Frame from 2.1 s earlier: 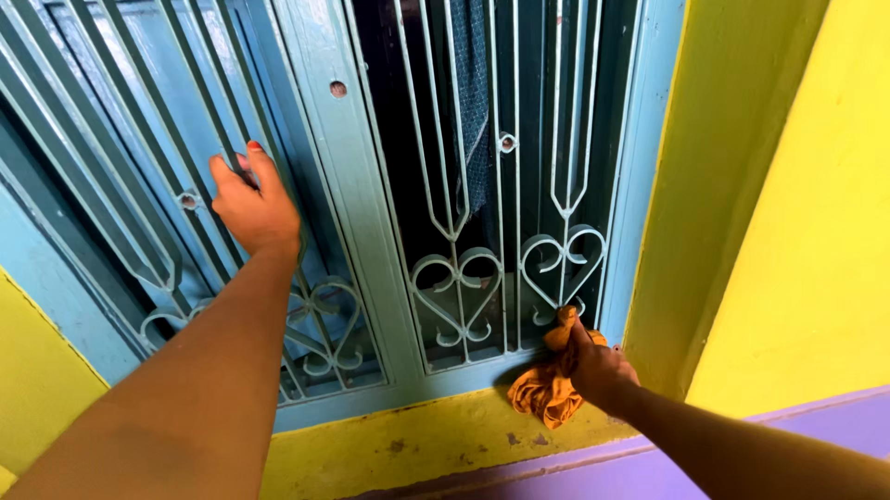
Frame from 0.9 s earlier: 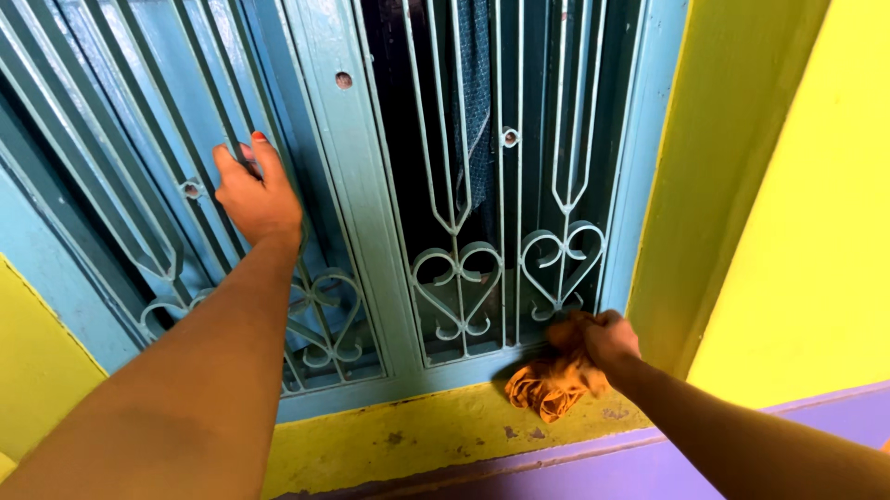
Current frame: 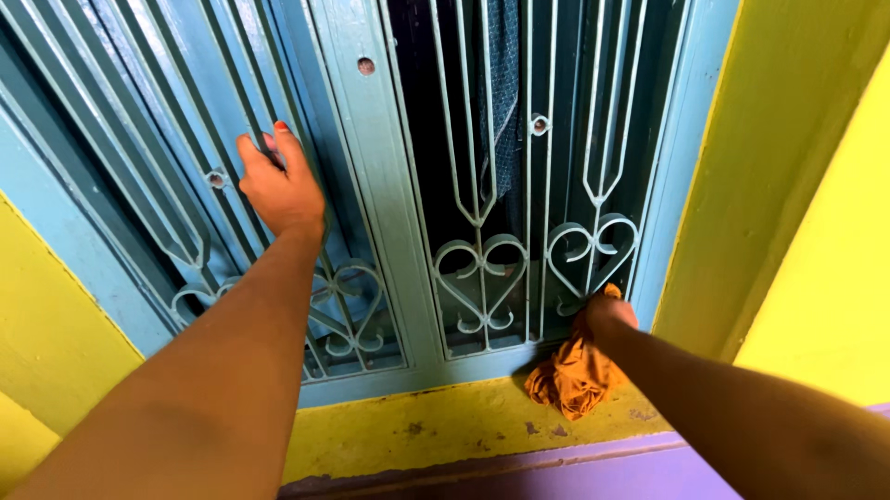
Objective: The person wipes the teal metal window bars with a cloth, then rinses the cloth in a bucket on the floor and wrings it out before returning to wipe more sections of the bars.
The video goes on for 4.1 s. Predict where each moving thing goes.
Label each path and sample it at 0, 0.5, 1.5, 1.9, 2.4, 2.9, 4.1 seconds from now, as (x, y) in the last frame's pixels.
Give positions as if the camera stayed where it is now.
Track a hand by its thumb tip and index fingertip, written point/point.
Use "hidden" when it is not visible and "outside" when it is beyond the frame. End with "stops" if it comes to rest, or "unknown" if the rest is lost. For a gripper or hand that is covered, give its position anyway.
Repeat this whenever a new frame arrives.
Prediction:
orange cloth: (573, 372) (571, 384) (572, 374) (562, 392) (554, 372) (555, 375) (527, 405)
right hand: (588, 293)/(595, 312) (602, 329)/(624, 344) (613, 293)/(598, 292) (587, 340)/(579, 337) (568, 305)/(551, 314) (574, 320)/(567, 313) (516, 322)/(505, 323)

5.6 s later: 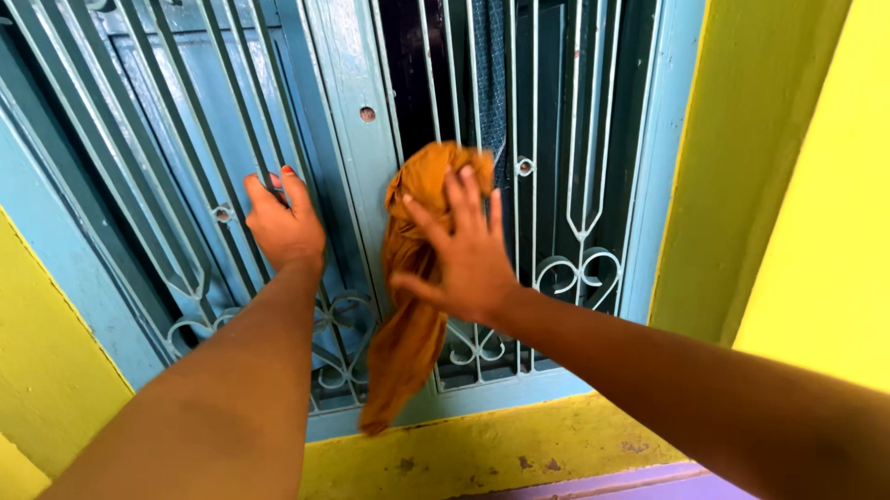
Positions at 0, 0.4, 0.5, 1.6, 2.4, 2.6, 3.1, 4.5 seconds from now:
orange cloth: (414, 271) (439, 307) (446, 311) (466, 203) (361, 121) (364, 118) (359, 139) (312, 219)
left hand: (287, 171)/(281, 189) (287, 168)/(279, 187) (288, 169)/(279, 186) (282, 173)/(275, 193) (294, 169)/(287, 194) (290, 160)/(300, 195) (232, 161)/(292, 200) (222, 188)/(287, 168)
right hand: (404, 277)/(411, 196) (429, 301)/(420, 254) (451, 314)/(435, 279) (399, 161)/(402, 91) (292, 46)/outside (298, 45)/outside (292, 83)/(244, 4) (261, 196)/(205, 127)

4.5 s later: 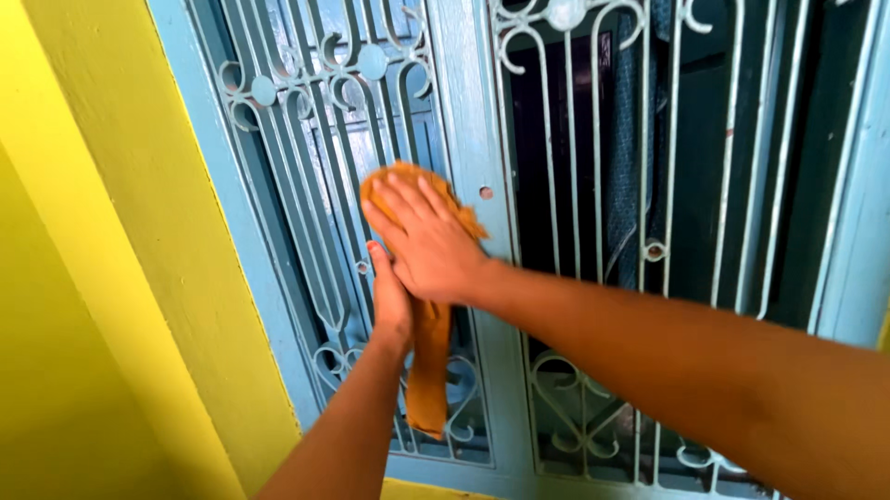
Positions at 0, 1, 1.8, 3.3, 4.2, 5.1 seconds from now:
orange cloth: (426, 278) (351, 260) (426, 288) (427, 277) (426, 328) (407, 364)
left hand: (370, 243)/(420, 233) (413, 189)/(384, 161) (430, 223)/(429, 184) (426, 223)/(439, 178) (411, 278)/(412, 227) (397, 357)/(410, 307)
right hand: (394, 254)/(368, 202) (559, 155)/(629, 96) (573, 161)/(583, 184) (572, 175)/(584, 196) stops

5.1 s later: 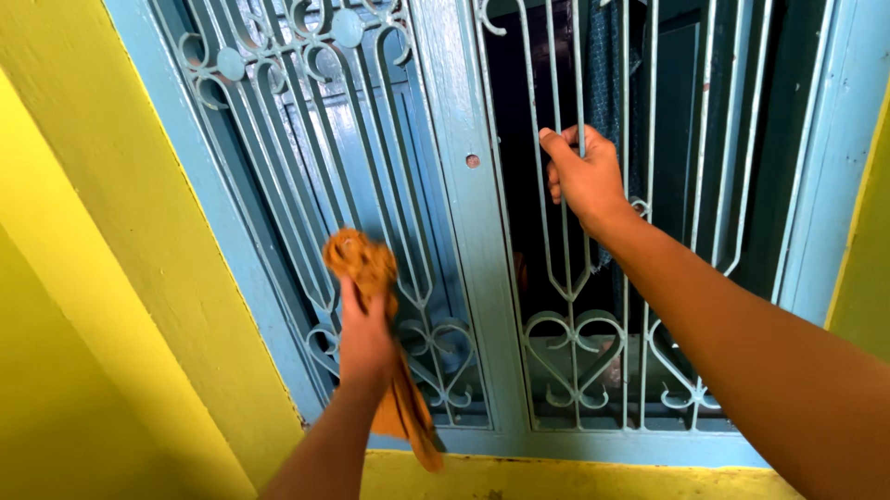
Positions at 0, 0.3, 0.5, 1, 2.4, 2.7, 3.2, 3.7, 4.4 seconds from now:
orange cloth: (385, 340) (382, 352) (359, 295) (347, 246) (362, 326) (365, 334) (373, 385) (350, 225) (358, 316)
left hand: (375, 334)/(383, 282) (377, 329)/(374, 281) (353, 235)/(334, 180) (304, 137)/(265, 110) (346, 247)/(319, 215) (350, 264)/(320, 234) (360, 313)/(339, 290) (336, 133)/(323, 72) (372, 272)/(371, 245)

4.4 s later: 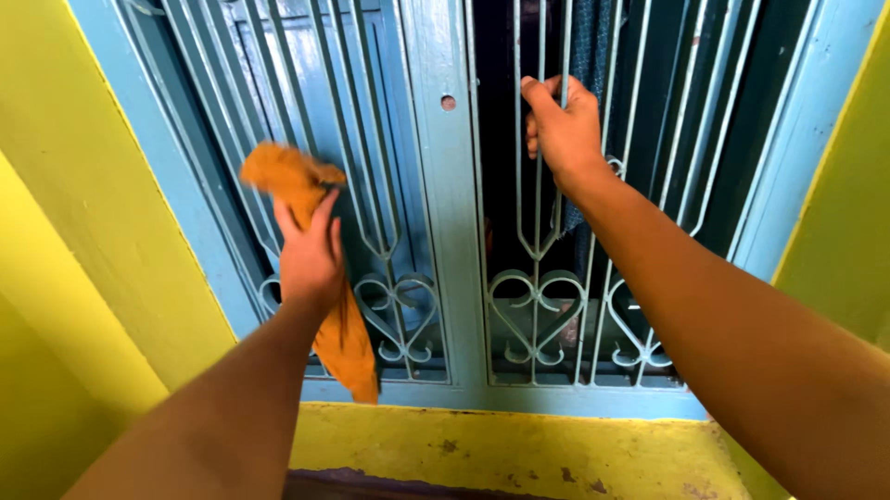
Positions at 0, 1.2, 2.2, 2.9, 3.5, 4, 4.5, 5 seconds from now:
orange cloth: (323, 271) (353, 150) (333, 217) (315, 182) (351, 300) (279, 177) (282, 193) (286, 252)
left hand: (338, 225)/(338, 195) (357, 108)/(285, 24) (299, 133)/(282, 135) (279, 107)/(259, 37) (322, 267)/(317, 206) (213, 112)/(206, 69) (272, 143)/(250, 86) (248, 177)/(196, 150)

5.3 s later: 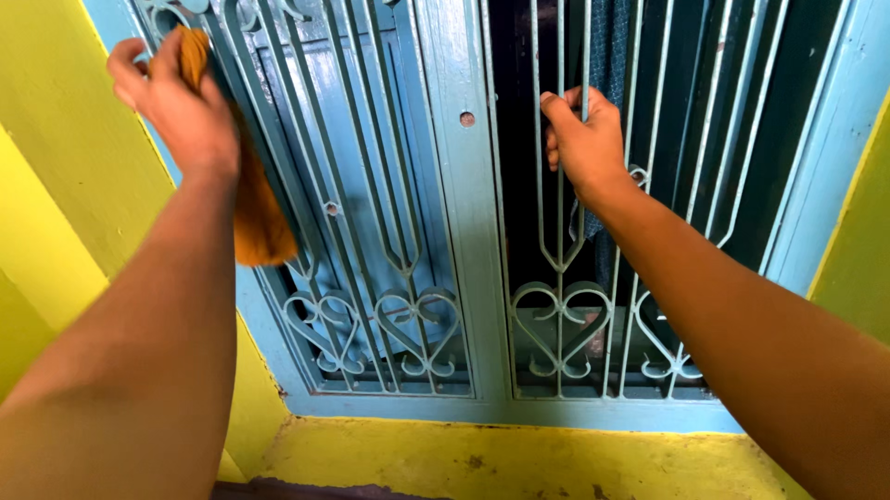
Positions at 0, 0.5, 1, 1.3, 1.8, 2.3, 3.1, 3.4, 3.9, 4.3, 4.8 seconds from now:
orange cloth: (248, 174) (314, 325) (344, 354) (313, 331) (267, 187) (304, 298) (373, 279) (403, 191) (425, 239) (423, 300) (427, 326)
left hand: (205, 83)/(179, 39) (280, 259)/(260, 235) (323, 292)/(284, 281) (279, 256)/(257, 257) (213, 82)/(212, 84) (282, 205)/(264, 210) (342, 200)/(320, 190) (428, 141)/(392, 91) (423, 214)/(427, 159) (424, 293)/(440, 243) (429, 316)/(448, 280)

